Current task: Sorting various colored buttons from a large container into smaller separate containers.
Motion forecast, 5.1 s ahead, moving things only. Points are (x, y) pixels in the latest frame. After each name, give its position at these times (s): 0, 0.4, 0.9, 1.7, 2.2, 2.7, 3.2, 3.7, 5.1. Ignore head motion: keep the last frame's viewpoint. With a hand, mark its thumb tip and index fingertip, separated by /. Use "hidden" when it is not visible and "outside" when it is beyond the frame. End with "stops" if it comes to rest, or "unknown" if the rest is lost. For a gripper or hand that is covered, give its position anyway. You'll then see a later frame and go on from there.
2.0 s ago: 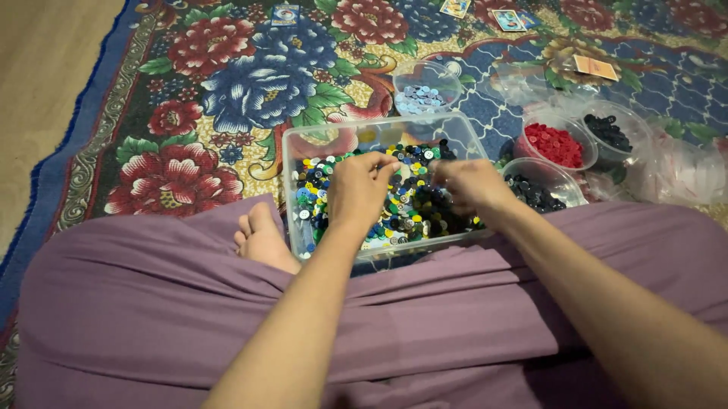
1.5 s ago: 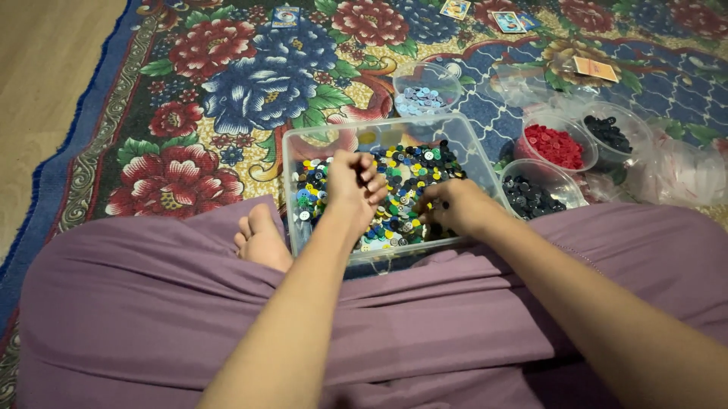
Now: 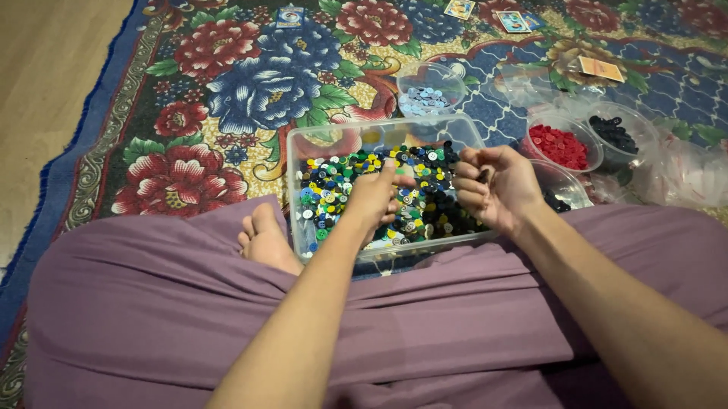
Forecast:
left hand: (387, 162)/(410, 182) (415, 203)/(415, 202) (420, 198)/(419, 207) (421, 195)/(423, 183) (409, 160)/(408, 172) (411, 160)/(420, 158) (418, 187)/(419, 191) (420, 178)/(420, 185) (436, 166)/(430, 169)
right hand: (484, 146)/(478, 154) (439, 207)/(442, 200) (451, 170)/(454, 180) (451, 209)/(443, 204) (469, 163)/(458, 176) (480, 150)/(468, 148) (479, 149)/(465, 152) (479, 151)/(467, 153) (435, 191)/(439, 182)

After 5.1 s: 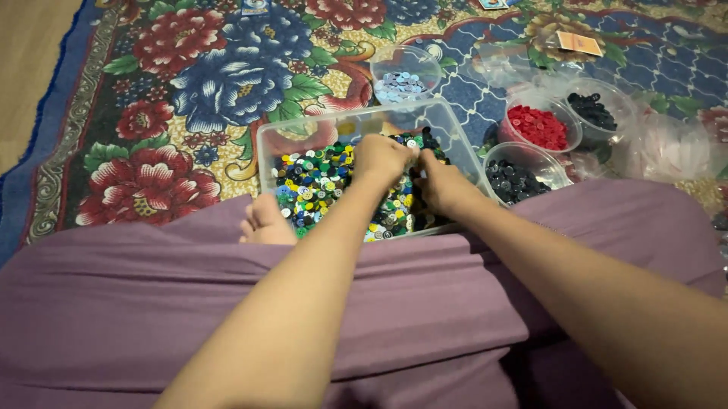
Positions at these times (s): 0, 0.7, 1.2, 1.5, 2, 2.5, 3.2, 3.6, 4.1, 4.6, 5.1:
handful of dark buttons: hidden (454, 176) (451, 173) (462, 155) hidden hidden hidden hidden hidden hidden hidden
left hand: (414, 155)/(408, 158) (401, 156)/(397, 166) (433, 147)/(438, 166) (417, 135)/(430, 135) (520, 98)/(524, 126) (552, 141)/(544, 112) (369, 216)/(354, 211) (341, 181)/(357, 177) (337, 189)/(336, 177) (350, 191)/(359, 181) (350, 167)/(338, 165)
right hand: (415, 180)/(419, 171) (441, 138)/(441, 156) (436, 137)/(439, 155) (458, 130)/(457, 139) (534, 145)/(529, 148) (552, 147)/(560, 124) (377, 191)/(377, 201) (401, 187)/(398, 170) (374, 207)/(371, 199) (390, 190)/(389, 180) (373, 212)/(363, 207)

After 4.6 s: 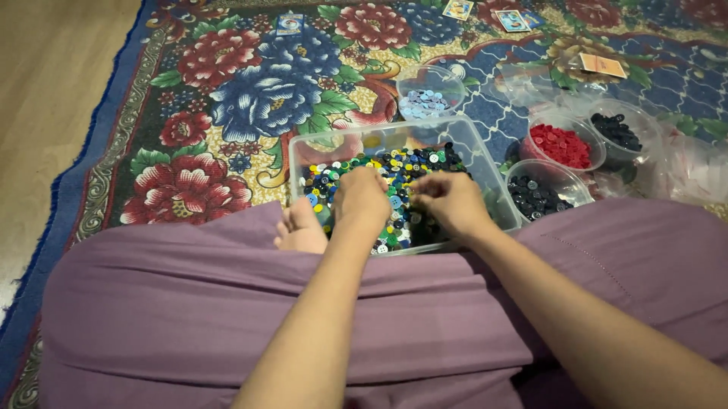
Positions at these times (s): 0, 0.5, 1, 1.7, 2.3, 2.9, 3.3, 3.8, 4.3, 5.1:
left hand: (377, 204)/(386, 195) (378, 181)/(366, 178) (374, 207)/(376, 200) (373, 218)/(367, 208) (362, 229)/(367, 217) (372, 219)/(365, 211) (388, 199)/(384, 207) (411, 177)/(418, 190) (449, 177)/(443, 139) (375, 221)/(384, 204)
right hand: (416, 205)/(415, 194) (399, 225)/(389, 220) (427, 175)/(436, 174) (438, 166)/(435, 165) (399, 228)/(388, 221) (398, 230)/(391, 226) (402, 201)/(408, 208) (454, 164)/(434, 162) (464, 160)/(455, 166) (549, 171)/(546, 184)

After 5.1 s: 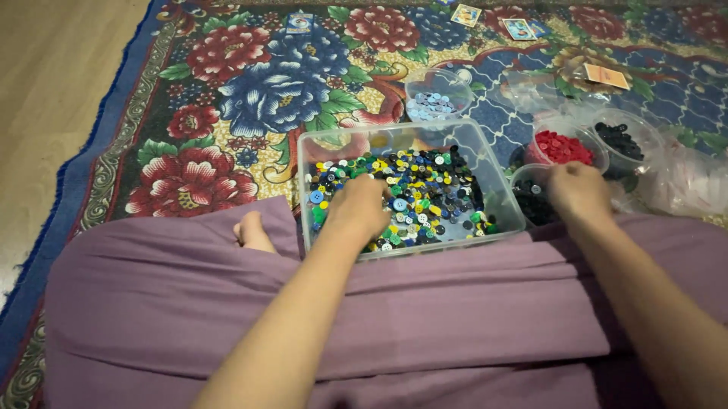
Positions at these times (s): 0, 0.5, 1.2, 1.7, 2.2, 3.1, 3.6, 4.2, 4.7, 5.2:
left hand: (379, 217)/(388, 201) (393, 204)/(398, 197) (383, 185)/(377, 192) (372, 223)/(380, 226) (366, 232)/(364, 229) (369, 177)/(368, 182) (361, 228)/(350, 225) (373, 235)/(361, 232) (354, 231)/(351, 221) (369, 235)/(358, 227)
right hand: (552, 171)/(549, 184) (434, 187)/(425, 172) (446, 183)/(439, 183) (438, 241)/(439, 233) (425, 237)/(422, 229) (464, 165)/(460, 175) (399, 243)/(398, 236) (390, 245)/(387, 234) (396, 205)/(397, 214) (399, 227)/(397, 224)

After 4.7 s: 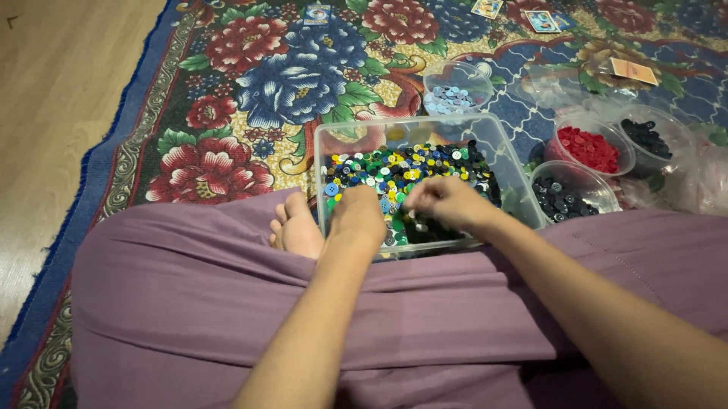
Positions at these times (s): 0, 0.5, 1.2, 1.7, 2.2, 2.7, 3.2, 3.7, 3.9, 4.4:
handful of dark buttons: hidden hidden hidden (473, 185) hidden hidden hidden (494, 173) (490, 179) hidden
left hand: (369, 226)/(365, 216) (383, 231)/(373, 222) (368, 212)/(373, 213) (375, 203)/(373, 204) (356, 144)/(350, 168) (357, 202)/(357, 203) (350, 207)/(357, 208) (352, 217)/(355, 205) (350, 210)/(356, 205) (374, 196)/(363, 192)
right hand: (412, 201)/(413, 210) (415, 223)/(412, 220) (419, 193)/(415, 199) (467, 161)/(452, 164) (415, 197)/(410, 213) (394, 194)/(386, 182) (428, 164)/(422, 175) (496, 145)/(486, 157) (504, 144)/(488, 162) (489, 157)/(479, 166)

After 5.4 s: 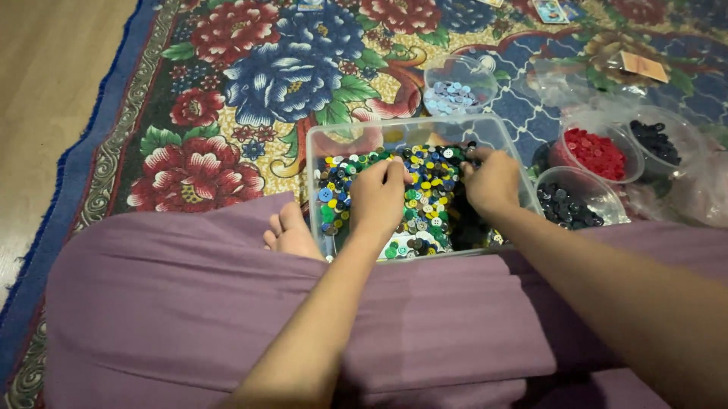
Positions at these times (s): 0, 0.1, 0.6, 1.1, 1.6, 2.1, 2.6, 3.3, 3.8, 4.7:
handful of dark buttons: hidden hidden (503, 186) (502, 188) (501, 189) (500, 191) hidden hidden (531, 186) hidden
left hand: (396, 163)/(411, 183) (399, 164)/(412, 179) (450, 160)/(449, 160) (452, 150)/(452, 155) (431, 132)/(438, 151) (463, 185)/(458, 178) (455, 143)/(460, 153) (465, 171)/(462, 167) (450, 193)/(455, 187) (516, 154)/(530, 162)
right hand: (467, 167)/(469, 159) (464, 169)/(472, 165) (505, 157)/(501, 169) (486, 166)/(492, 161) (489, 172)/(481, 181) (500, 163)/(493, 173) (485, 182)/(490, 178) (502, 166)/(494, 184) (530, 153)/(522, 164) (521, 155)/(503, 167)

